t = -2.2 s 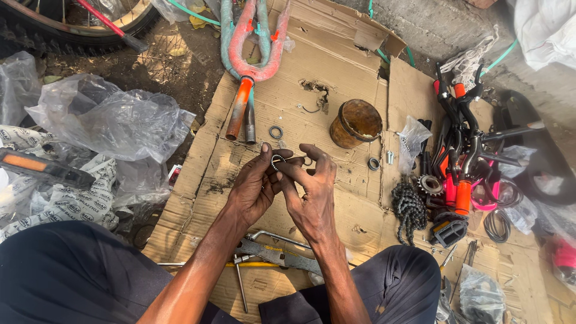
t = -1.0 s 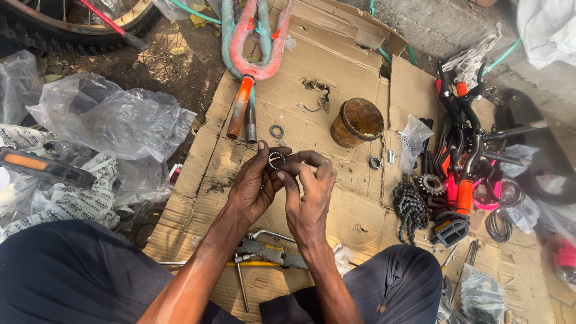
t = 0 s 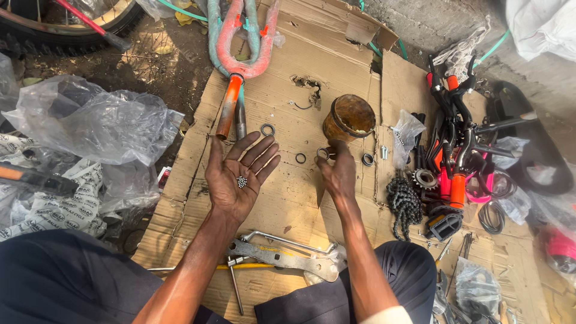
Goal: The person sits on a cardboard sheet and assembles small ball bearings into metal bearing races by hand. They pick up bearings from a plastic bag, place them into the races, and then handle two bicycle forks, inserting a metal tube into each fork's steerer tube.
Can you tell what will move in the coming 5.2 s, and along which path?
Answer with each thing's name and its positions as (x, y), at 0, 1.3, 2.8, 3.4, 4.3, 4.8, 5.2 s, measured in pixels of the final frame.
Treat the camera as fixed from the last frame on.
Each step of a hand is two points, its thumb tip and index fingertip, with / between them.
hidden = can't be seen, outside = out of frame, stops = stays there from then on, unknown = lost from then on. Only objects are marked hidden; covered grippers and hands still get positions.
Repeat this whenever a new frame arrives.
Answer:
metal bearing race ring: (267, 130) (260, 151) (272, 167) (266, 151) (271, 157) (273, 159) (275, 160)
left hand: (209, 136)/(257, 135) (242, 141)/(271, 141) (261, 148)/(285, 160) (253, 143)/(274, 143) (260, 148)/(277, 145) (261, 147)/(281, 149) (268, 152)/(284, 151)
right hand: (315, 157)/(328, 140) (250, 189)/(254, 169) (267, 180)/(279, 146) (257, 188)/(269, 153) (273, 168)/(273, 161) (272, 174)/(274, 155) (264, 181)/(282, 141)

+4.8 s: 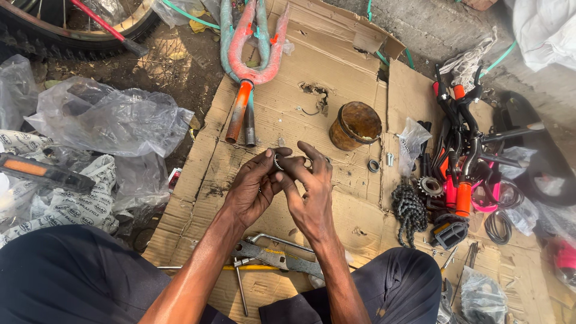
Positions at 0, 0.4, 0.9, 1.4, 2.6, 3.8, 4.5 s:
left hand: (269, 151)/(288, 153) (275, 156)/(291, 156) (257, 146)/(282, 149) (261, 149)/(282, 148) (265, 149)/(287, 163) (271, 155)/(287, 153) (259, 148)/(285, 153)
right hand: (278, 178)/(281, 159) (271, 185)/(290, 146) (255, 197)/(258, 183) (280, 175)/(284, 169) (269, 187)/(279, 155) (282, 174)/(282, 166) (263, 196)/(268, 179)

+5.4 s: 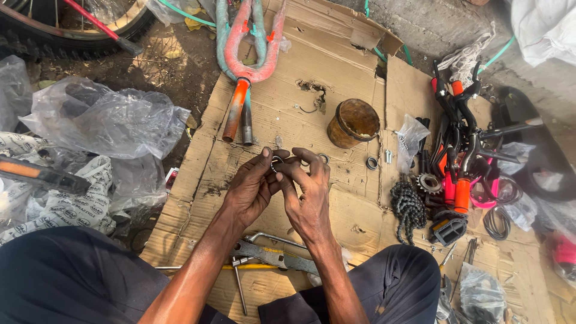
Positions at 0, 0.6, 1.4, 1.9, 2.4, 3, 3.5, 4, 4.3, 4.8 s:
left hand: (265, 151)/(283, 156) (259, 149)/(278, 153) (258, 148)/(277, 150) (270, 155)/(281, 151) (270, 155)/(280, 153) (277, 161)/(293, 159) (261, 149)/(284, 151) stops
right hand: (280, 178)/(277, 168) (267, 187)/(275, 156) (264, 187)/(265, 179) (278, 176)/(281, 168) (278, 181)/(283, 160) (276, 181)/(294, 145) (259, 196)/(261, 187) (277, 176)/(280, 171) (279, 174)/(281, 165) (291, 171)/(291, 164)

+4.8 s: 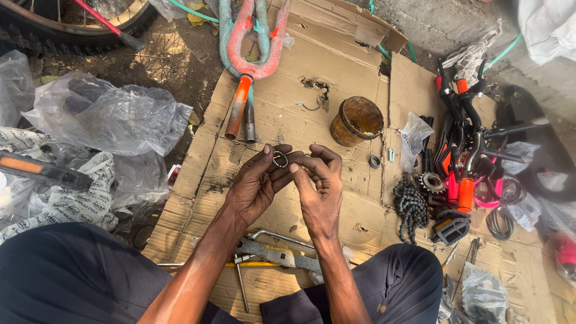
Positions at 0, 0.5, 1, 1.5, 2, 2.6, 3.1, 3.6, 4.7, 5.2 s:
metal bearing race ring: (280, 159) (279, 158) (280, 159) (271, 156) (274, 155) (278, 158) (278, 159) (315, 162) (326, 157) (326, 157)
left hand: (266, 148)/(286, 150) (264, 148)/(285, 150) (267, 149)/(286, 150) (254, 143)/(283, 145) (255, 145)/(281, 142) (262, 147)/(285, 149) (262, 147)/(285, 150) (257, 144)/(292, 151) (317, 192)/(318, 161) (215, 132)/(221, 136)
right hand: (294, 169)/(293, 162) (279, 176)/(282, 170) (278, 177)/(281, 155) (259, 195)/(262, 179) (269, 186)/(269, 181) (283, 173)/(286, 165) (279, 180)/(281, 160) (306, 169)/(330, 142) (270, 174)/(258, 174) (349, 201)/(344, 198)

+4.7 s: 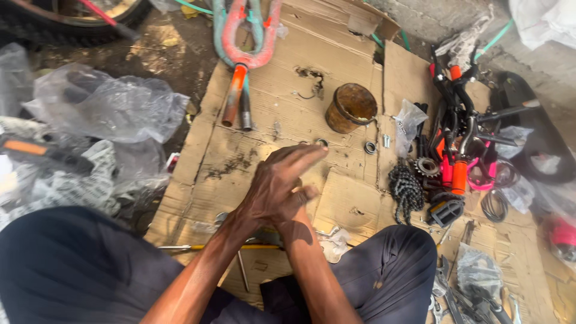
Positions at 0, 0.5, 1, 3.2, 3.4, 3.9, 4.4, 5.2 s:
metal bearing race ring: (320, 143) (320, 143) (320, 143) (320, 143) (320, 143) (332, 133) outside outside
orange bicycle fork in bubble wrap: (242, 60) (242, 60) (242, 60) hidden (331, 50) (337, 55) (345, 61) (343, 63)
left hand: (312, 175)/(313, 145) (212, 122)/(218, 126) (213, 133)/(215, 136) unknown
right hand: (268, 163)/(256, 164) (346, 187)/(341, 185) (363, 174)/(358, 171) (323, 147)/(330, 128) (311, 150)/(318, 127) (324, 135)/(322, 118) outside outside

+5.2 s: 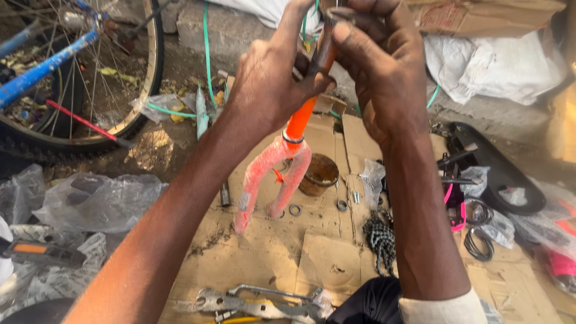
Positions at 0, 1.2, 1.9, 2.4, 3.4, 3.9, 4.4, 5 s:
metal bearing race ring: (341, 15) (287, 134) (269, 150) (264, 136) hidden hidden (296, 149) hidden
orange bicycle fork in bubble wrap: (290, 147) (283, 143) (267, 161) (263, 146) hidden hidden (292, 157) (539, 202)
left hand: (325, 83)/outside (324, 67)/(306, 56) (291, 69)/(292, 74) (285, 68)/(271, 57) unknown
right hand: (344, 30)/(356, 2) (296, 135)/(304, 95) (321, 98)/(274, 102) (311, 127)/(287, 110) (323, 212)/(343, 177) (322, 223)/(335, 189) (323, 127)/(339, 89) (513, 185)/(516, 182)

